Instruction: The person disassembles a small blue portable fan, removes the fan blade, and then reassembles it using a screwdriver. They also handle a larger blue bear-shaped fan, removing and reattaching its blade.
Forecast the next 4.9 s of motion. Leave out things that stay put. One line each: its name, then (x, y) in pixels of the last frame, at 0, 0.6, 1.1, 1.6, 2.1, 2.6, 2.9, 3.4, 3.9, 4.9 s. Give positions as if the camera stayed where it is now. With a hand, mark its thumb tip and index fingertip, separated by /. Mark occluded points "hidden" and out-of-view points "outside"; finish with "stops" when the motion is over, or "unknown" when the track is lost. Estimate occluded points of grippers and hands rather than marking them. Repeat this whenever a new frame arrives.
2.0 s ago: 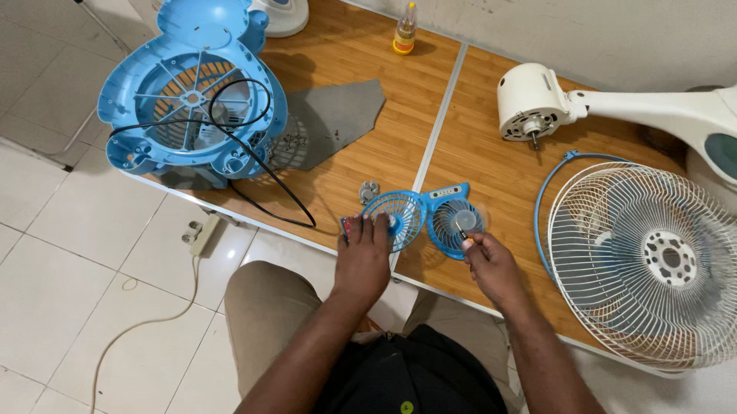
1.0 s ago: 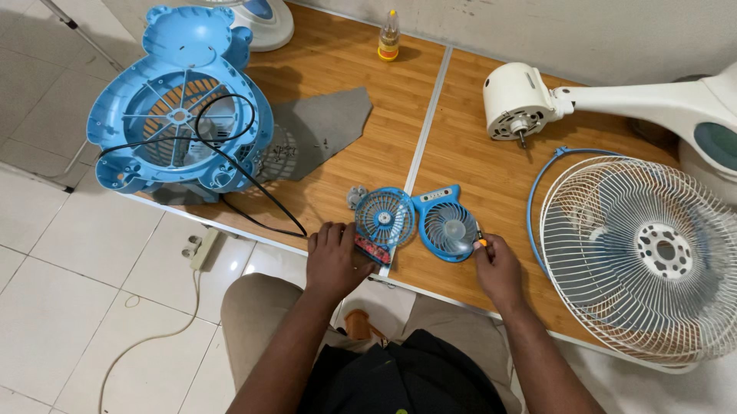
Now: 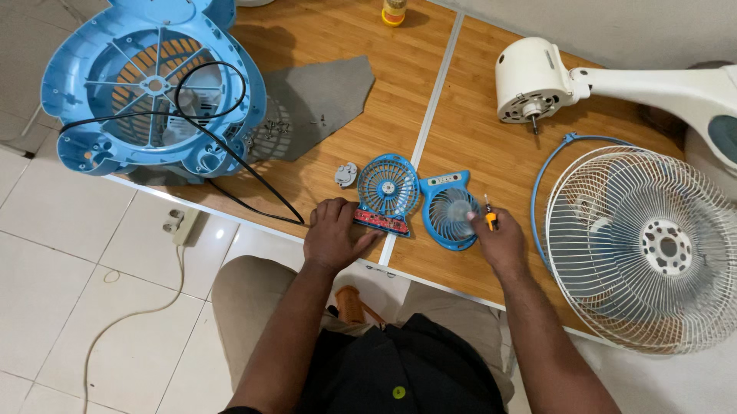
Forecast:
small blue fan housing with red circuit board: (387, 193) (384, 189) (426, 213) (415, 223) (395, 215) (412, 227) (411, 226) (411, 217) (413, 227) (370, 211)
translucent small fan blade: (458, 212) (466, 206) (450, 201) (454, 209) (461, 249) (466, 250) (461, 252) (477, 236) (448, 216) (394, 203)
orange and black screwdriver: (491, 215) (502, 210) (483, 202) (503, 210) (508, 327) (490, 339) (487, 341) (539, 305) (513, 229) (467, 206)
left hand: (379, 235)/(356, 205) (376, 234)/(362, 216) (408, 272)/(403, 247) (417, 242)/(423, 228) (397, 234)/(403, 222) (423, 259)/(419, 225) (419, 257)/(425, 232) (390, 228)/(401, 213) (387, 222)/(410, 206) (376, 214)/(374, 203)
right hand: (468, 214)/(480, 216) (485, 210)/(489, 217) (471, 203)/(466, 208) (483, 212)/(484, 207) (485, 279)/(493, 289) (477, 283)/(484, 299) (473, 288)/(476, 300) (500, 262)/(511, 264) (472, 233)/(485, 212) (458, 211)/(468, 189)

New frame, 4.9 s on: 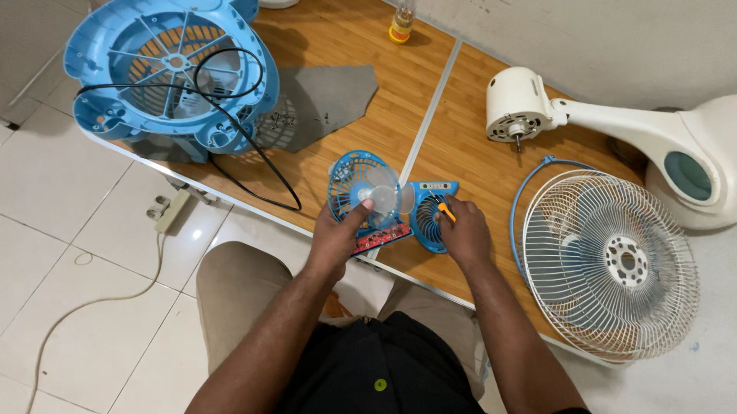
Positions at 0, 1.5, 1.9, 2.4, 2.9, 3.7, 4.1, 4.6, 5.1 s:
small blue fan housing with red circuit board: (363, 201) (399, 201) (408, 207) (416, 207) (414, 210) (411, 209) (415, 210) (417, 218) (418, 219)
translucent small fan blade: (383, 198) (468, 213) (442, 213) (420, 214) (418, 208) (413, 207) (419, 208) (424, 212) (429, 213)
orange and black screwdriver: (446, 210) hidden hidden (434, 228) stops
left hand: (369, 203)/(366, 195) (390, 224)/(396, 201) (405, 248)/(412, 213) (402, 248)/(417, 228) (396, 240)/(418, 224) (388, 233)/(409, 218) (387, 232)/(410, 217) (379, 215)/(417, 222) (382, 215)/(421, 225)
right hand: (438, 215)/(447, 196) (495, 229)/(473, 190) (438, 238)/(463, 199) (420, 235)/(438, 201) (417, 230)/(436, 195) (411, 230)/(431, 191) (412, 230)/(435, 195) (416, 231)/(446, 207) (421, 234)/(450, 214)

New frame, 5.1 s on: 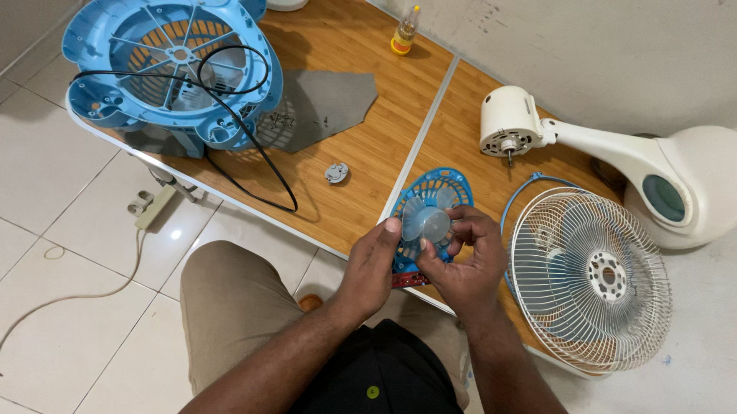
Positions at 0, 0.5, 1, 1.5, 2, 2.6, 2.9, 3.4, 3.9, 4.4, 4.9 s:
small blue fan housing with red circuit board: (423, 229) (419, 223) (419, 223) (421, 225) (412, 219) (410, 218) (411, 218) (401, 196) (406, 198) (415, 215) (406, 219)
translucent small fan blade: (433, 223) (432, 224) (429, 222) (428, 221) (415, 214) (414, 213) (415, 214) (405, 193) (410, 188) (408, 206) (399, 212)
left hand: (389, 222)/(424, 235) (383, 216)/(415, 229) (381, 216)/(415, 232) (384, 218)/(417, 232) (371, 210)/(405, 221) (367, 209)/(401, 218) (369, 211)/(401, 221) (375, 217)/(396, 199) (396, 226)/(399, 206) (359, 167)/(378, 170) (357, 168)/(374, 171)
right hand: (423, 243)/(453, 225) (423, 242)/(451, 216) (419, 240)/(443, 212) (417, 236)/(439, 209) (407, 245)/(438, 204) (423, 252)/(454, 220) (422, 248)/(444, 215) (430, 234)/(445, 201) (413, 231)/(414, 224) (444, 219)/(432, 222) (432, 216)/(431, 215)

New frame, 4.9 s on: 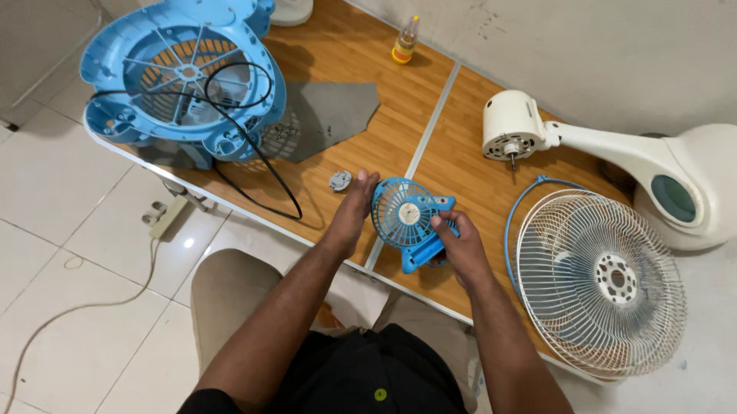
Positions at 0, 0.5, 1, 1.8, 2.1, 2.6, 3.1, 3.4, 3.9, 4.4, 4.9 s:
small blue fan housing with red circuit board: (410, 222) (421, 205) (369, 216) (349, 215) (369, 220) (388, 224) (385, 225) (388, 222) (393, 220) (401, 224) (401, 229)
translucent small fan blade: (403, 215) (371, 217) (382, 205) (399, 185) (396, 206) (392, 216) (393, 221) (398, 225) (403, 225) (410, 230) (408, 232)
left hand: (359, 173)/(377, 175) (360, 177)/(359, 172) (356, 202)/(365, 196) (329, 207)/(343, 207) (348, 206)/(366, 207) (351, 203)/(385, 209) (389, 224)/(388, 214) (393, 235)/(389, 219) (398, 236)/(394, 216) (409, 245)/(405, 224) (408, 250)/(405, 225)
right hand: (437, 218)/(436, 217) (448, 210)/(452, 213) (368, 277)/(384, 243) (405, 211)/(410, 214) (421, 219)/(425, 212) (417, 224)/(421, 215) (415, 228)/(419, 214) (416, 233)/(421, 222) (421, 230)/(424, 217) (414, 232)/(429, 217) (415, 231)/(437, 212)

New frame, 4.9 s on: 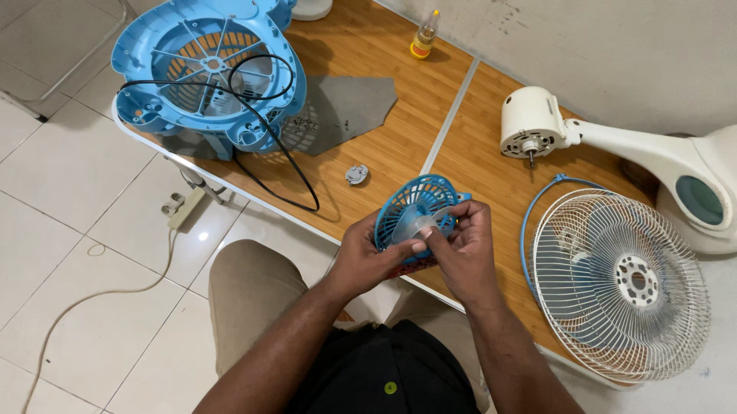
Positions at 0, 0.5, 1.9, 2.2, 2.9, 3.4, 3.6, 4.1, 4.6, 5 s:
small blue fan housing with red circuit board: (415, 223) (414, 224) (401, 222) (401, 221) (417, 232) (419, 237) (418, 238) (416, 235) stops
translucent small fan blade: (421, 227) (419, 225) (433, 212) (436, 211) (430, 229) (426, 239) (427, 238) (423, 232) stops
left hand: (421, 244)/(419, 219) (414, 243)/(414, 225) (379, 202)/(401, 216) (378, 202)/(400, 217) (385, 212)/(415, 223) (384, 220)/(415, 229) (386, 222)/(418, 230) (387, 213)/(416, 228) (384, 212)/(412, 224) (387, 211)/(408, 222)
right hand: (429, 226)/(451, 208) (425, 225)/(449, 213) (449, 222)/(448, 224) (452, 221)/(452, 222) (424, 262)/(431, 262) (416, 274)/(424, 272) (406, 284)/(423, 277) (420, 255)/(436, 223) (419, 247)/(433, 211) (416, 250)/(432, 219)

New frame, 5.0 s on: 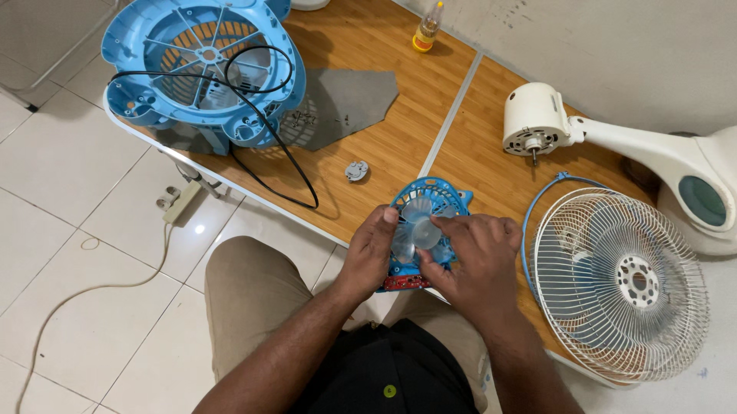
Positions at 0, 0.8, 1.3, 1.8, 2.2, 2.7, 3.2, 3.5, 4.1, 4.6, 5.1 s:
small blue fan housing with red circuit board: (423, 233) (421, 234) (414, 229) (393, 232) (392, 228) (394, 223) stops
translucent small fan blade: (425, 233) (422, 232) (413, 228) (394, 225) (391, 223) (393, 215) stops
left hand: (389, 212)/(410, 223) (387, 211)/(410, 224) (386, 208)/(403, 219) (376, 209)/(380, 204) (396, 270)/(368, 202) (399, 264)/(373, 197) stops
right hand: (418, 253)/(435, 221) (418, 250)/(433, 217) (409, 248)/(423, 214) (403, 244)/(397, 217) (402, 237)/(397, 214) (399, 229)/(398, 208) (382, 221)/(411, 217) (400, 212)/(413, 201) (391, 209)/(413, 213) (412, 219)/(412, 205) (419, 218)/(423, 218)

